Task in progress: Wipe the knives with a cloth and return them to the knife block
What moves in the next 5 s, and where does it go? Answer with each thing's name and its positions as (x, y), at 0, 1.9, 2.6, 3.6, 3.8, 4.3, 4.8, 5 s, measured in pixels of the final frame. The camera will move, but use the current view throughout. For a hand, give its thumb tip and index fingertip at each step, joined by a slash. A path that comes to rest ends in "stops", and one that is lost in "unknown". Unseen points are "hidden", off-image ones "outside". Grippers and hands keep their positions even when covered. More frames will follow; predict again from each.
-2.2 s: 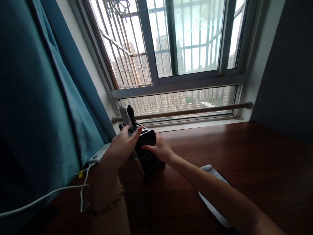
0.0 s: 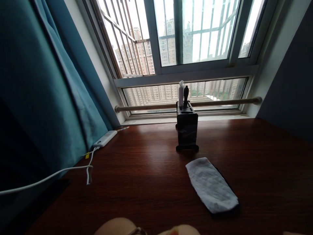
grey and black cloth: (211, 185) (211, 185) (211, 185) (211, 185) (211, 185) (210, 167) (221, 163) (226, 160)
black-handled honing steel: (186, 97) (186, 97) (187, 92) (188, 76) (188, 64) (198, 111) (210, 150) (221, 147)

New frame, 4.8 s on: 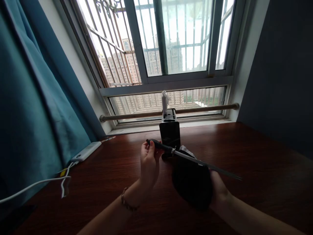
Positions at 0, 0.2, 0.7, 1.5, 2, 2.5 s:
grey and black cloth: (197, 170) (200, 167) (198, 169) (193, 179) (196, 183) hidden
black-handled honing steel: (188, 157) (197, 154) (195, 161) (190, 162) (196, 166) (194, 161)
left hand: (153, 141)/(153, 142) (169, 158)/(165, 155) (192, 179)/(193, 182) (190, 184)/(189, 182) (192, 187)/(190, 186) (187, 182)/(184, 182)

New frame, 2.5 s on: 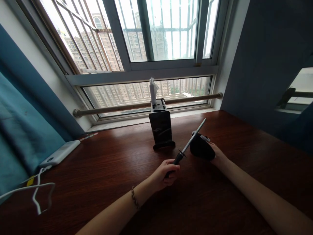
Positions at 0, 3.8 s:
black-handled honing steel: (186, 148) (195, 153)
left hand: (180, 168)/(177, 168) (176, 175)/(178, 175)

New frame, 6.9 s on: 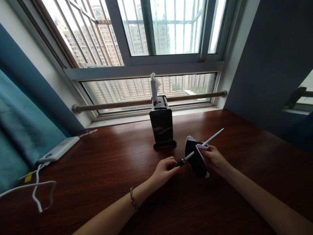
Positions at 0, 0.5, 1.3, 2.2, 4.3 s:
grey and black cloth: (197, 157) (191, 165) (197, 154) (196, 153) hidden
right hand: (199, 149)/(198, 148) (191, 160)/(189, 158) (201, 145)/(199, 145) (200, 146)/(199, 145) unknown

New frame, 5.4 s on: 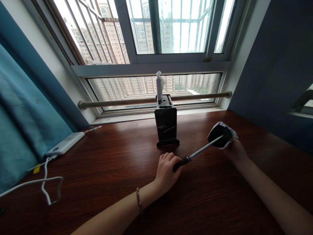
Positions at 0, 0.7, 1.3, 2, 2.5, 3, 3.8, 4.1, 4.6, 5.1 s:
grey and black cloth: (221, 136) (208, 148) (193, 161) (204, 146) hidden hidden (201, 162) (202, 161) stops
black-handled honing steel: (198, 152) (194, 151) (200, 154) (197, 148) (186, 140) (164, 142) (120, 28) (154, 59) (155, 66) (164, 58)
left hand: (181, 165)/(181, 163) (182, 162)/(181, 163) (180, 166)/(183, 161) (180, 156)/(178, 156) (167, 140)/(165, 139) (158, 132)/(156, 125) outside (158, 36)/(149, 34) (160, 46)/(151, 43) (168, 46)/(161, 39)

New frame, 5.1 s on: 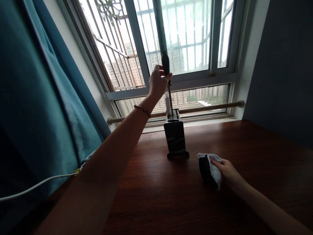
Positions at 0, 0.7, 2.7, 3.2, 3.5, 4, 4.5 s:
grey and black cloth: (210, 170) (208, 173) (206, 180) stops
black-handled honing steel: (169, 84) (167, 87) (172, 105) stops
left hand: (171, 75)/(166, 71) (169, 78)/(168, 77) (159, 162)/(161, 157) (159, 163)/(161, 157) (159, 162)/(161, 158) (153, 134)/(155, 132) (171, 110)/(170, 108)

